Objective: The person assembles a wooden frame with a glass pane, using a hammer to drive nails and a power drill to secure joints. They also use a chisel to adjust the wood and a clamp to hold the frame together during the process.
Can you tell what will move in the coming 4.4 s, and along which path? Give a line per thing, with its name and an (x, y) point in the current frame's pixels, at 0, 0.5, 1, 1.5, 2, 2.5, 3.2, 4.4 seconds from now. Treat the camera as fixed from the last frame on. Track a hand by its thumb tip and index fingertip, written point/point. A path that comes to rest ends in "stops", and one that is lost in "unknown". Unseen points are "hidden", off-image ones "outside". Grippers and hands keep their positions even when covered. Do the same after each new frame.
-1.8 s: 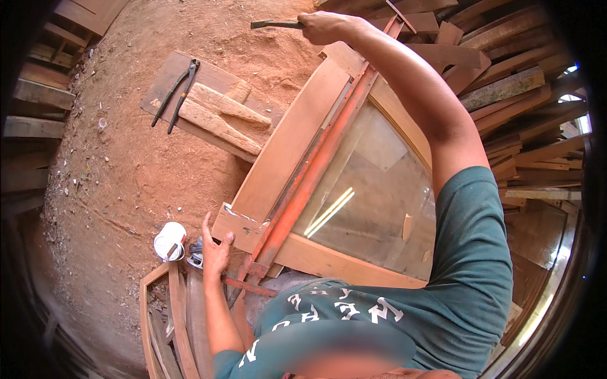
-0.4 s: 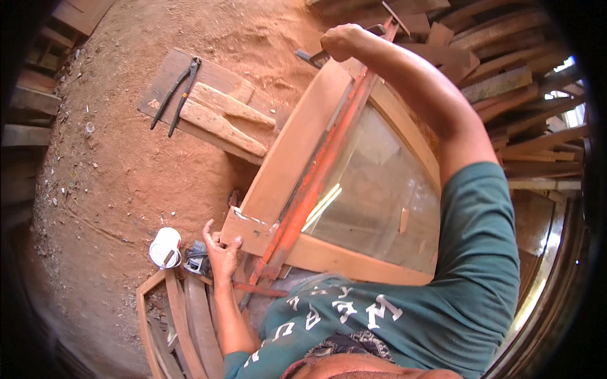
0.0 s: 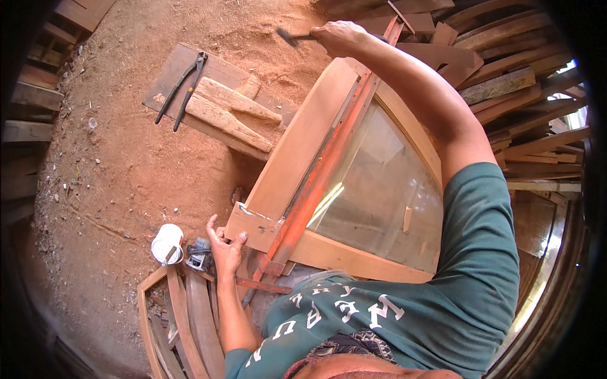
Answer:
hammer with dark handle: (305, 37) (329, 55) (308, 60) (292, 78) (323, 62) (319, 65) (360, 165) (355, 227)
left hand: (244, 237)/(216, 217) (245, 235)/(228, 209) (245, 224)/(248, 198) (243, 225)/(249, 198) (243, 226)/(248, 198) (243, 225)/(249, 198) (219, 228)/(204, 201) (216, 237)/(203, 222)
right hand: (338, 49)/(332, 47) (348, 55)/(344, 52) (333, 62)/(322, 65) (320, 74)/(310, 74) (338, 56)/(336, 57) (341, 58)/(342, 58) (360, 186)/(366, 180) (405, 204)/(410, 196)

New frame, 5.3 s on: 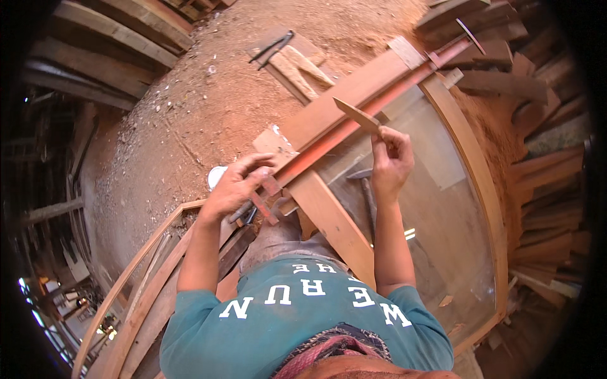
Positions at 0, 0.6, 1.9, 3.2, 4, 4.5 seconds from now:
long orange bar clamp: (343, 130) (343, 130) (343, 130) (410, 97) (408, 100) (405, 106)
long thin wood shim: (358, 117) (222, 106) (287, 41) hidden (420, 64) (419, 68)
left hand: (267, 170)/(273, 157) (221, 118)/(238, 120) (273, 39)/(280, 49) (409, 55)/(408, 61) (415, 65)/(415, 72) (414, 65)/(413, 72)
right hand: (371, 138)/(379, 131) (243, 148)/(243, 127) (287, 163)/(305, 159) (374, 109)/(396, 121) (374, 107)/(394, 119) (369, 111)/(389, 124)

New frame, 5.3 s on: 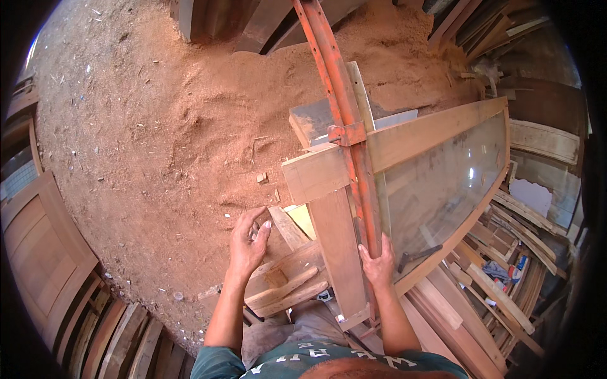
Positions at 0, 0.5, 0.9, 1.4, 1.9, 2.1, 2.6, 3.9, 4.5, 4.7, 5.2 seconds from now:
long orange bar clamp: (360, 175) (341, 191) (341, 249) (341, 249) (341, 249) (341, 249) (341, 249) (341, 249) (341, 249) (341, 249) (367, 271)
short thin wood shim: (484, 178) (484, 178) (484, 178) (484, 178) (484, 178) (484, 178) (479, 167) (398, 344) (345, 314) (348, 314) hidden
left hand: (266, 225)/(262, 209) (261, 244)/(257, 228) (286, 295)/(280, 282) (339, 324)/(336, 315) (324, 321)/(321, 314) (307, 326)/(300, 319) (292, 357)/(284, 355) (377, 344)/(377, 333) (336, 311)/(332, 307) (350, 305)/(347, 298) (343, 299)/(343, 290)
right hand: (361, 248)/(381, 233) (370, 249)/(387, 234) (423, 273)/(430, 268) (403, 299)/(404, 294) (432, 275)/(433, 269) (459, 228)/(464, 223) (473, 169)/(479, 165) (390, 335)/(391, 330) (382, 310)/(380, 307) (371, 310)/(367, 309) (377, 308)/(372, 306)

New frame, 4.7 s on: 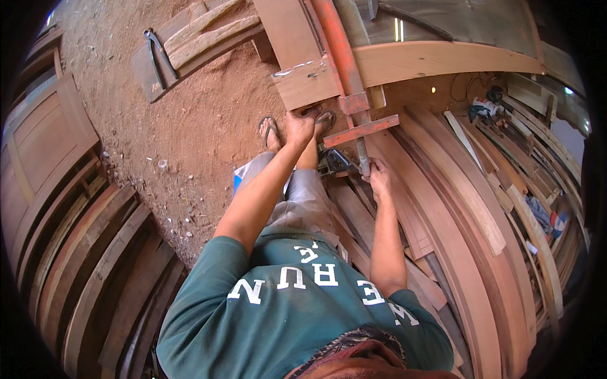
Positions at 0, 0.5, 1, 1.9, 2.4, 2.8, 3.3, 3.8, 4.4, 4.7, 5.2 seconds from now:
long orange bar clamp: (340, 52) (339, 56) (341, 59) (350, 61) (429, 56) (329, 32) (286, 33) (287, 38) (281, 37) (276, 39) (272, 39)
left hand: (320, 108)/(317, 101) (307, 93)/(312, 88) (309, 85)/(314, 80) (316, 83)/(319, 82) (299, 82)/(307, 81) (282, 85)/(295, 87) (276, 89)/(286, 92) (275, 86)/(286, 89) (275, 88)/(285, 91) (277, 90)/(288, 92) (278, 93)/(289, 95)
right hand: (371, 162)/(365, 160) (376, 150)/(371, 150) (374, 156)/(371, 155) (331, 187)/(326, 180) (393, 185)/(391, 171) (348, 156)/(344, 153) (314, 185)/(310, 180) (315, 188)/(311, 180) (315, 189)/(311, 183) (315, 192)/(310, 187) (315, 192)/(308, 189)

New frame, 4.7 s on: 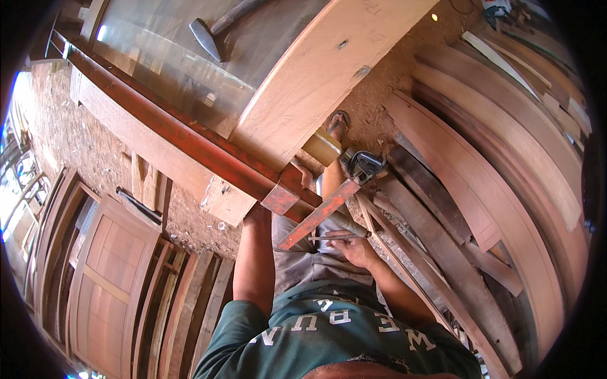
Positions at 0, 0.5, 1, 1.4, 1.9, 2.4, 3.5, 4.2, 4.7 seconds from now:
long orange bar clamp: (190, 144) (191, 143) (205, 135) (273, 103) (284, 113) (284, 113) (293, 90) (286, 101) (257, 117)
left hand: (244, 163)/(258, 155) (247, 165)/(261, 157) (250, 159)/(264, 151) (255, 140)/(269, 128) (256, 128)/(272, 114) (252, 131)/(267, 118) stops
right hand: (334, 242)/(329, 236) (334, 241)/(328, 238) (335, 239)/(330, 233) (343, 242)/(337, 240) (354, 263)/(351, 249) (349, 264)/(350, 253) (366, 196)/(368, 182) (391, 199)/(390, 184) (362, 255)/(350, 246)

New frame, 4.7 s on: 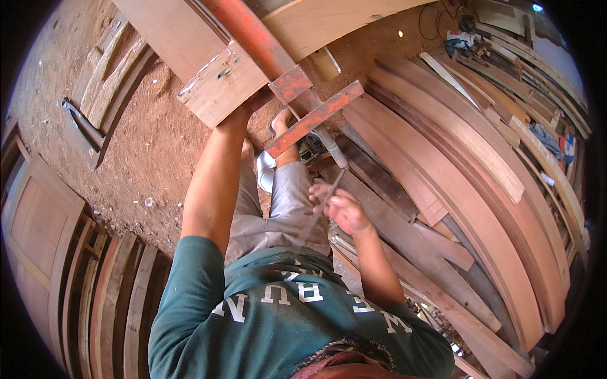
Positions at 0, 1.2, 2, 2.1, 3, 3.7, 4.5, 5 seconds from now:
long orange bar clamp: (256, 43) (207, 29) (189, 23) (191, 17) outside outside (226, 7) (221, 3)
left hand: (242, 56)/(256, 52) (232, 78)/(244, 77) (322, 175)/(331, 182) (332, 169)/(339, 176) (339, 151)/(332, 167) (347, 154)/(328, 164) (302, 187)/(301, 194) (279, 198)/(278, 194)
right hand: (334, 199)/(319, 191) (352, 177)/(348, 173) (346, 136)/(333, 149) (347, 129)/(344, 133) (308, 146)/(292, 154) (292, 198)/(279, 207) (366, 70)/(358, 57) outside

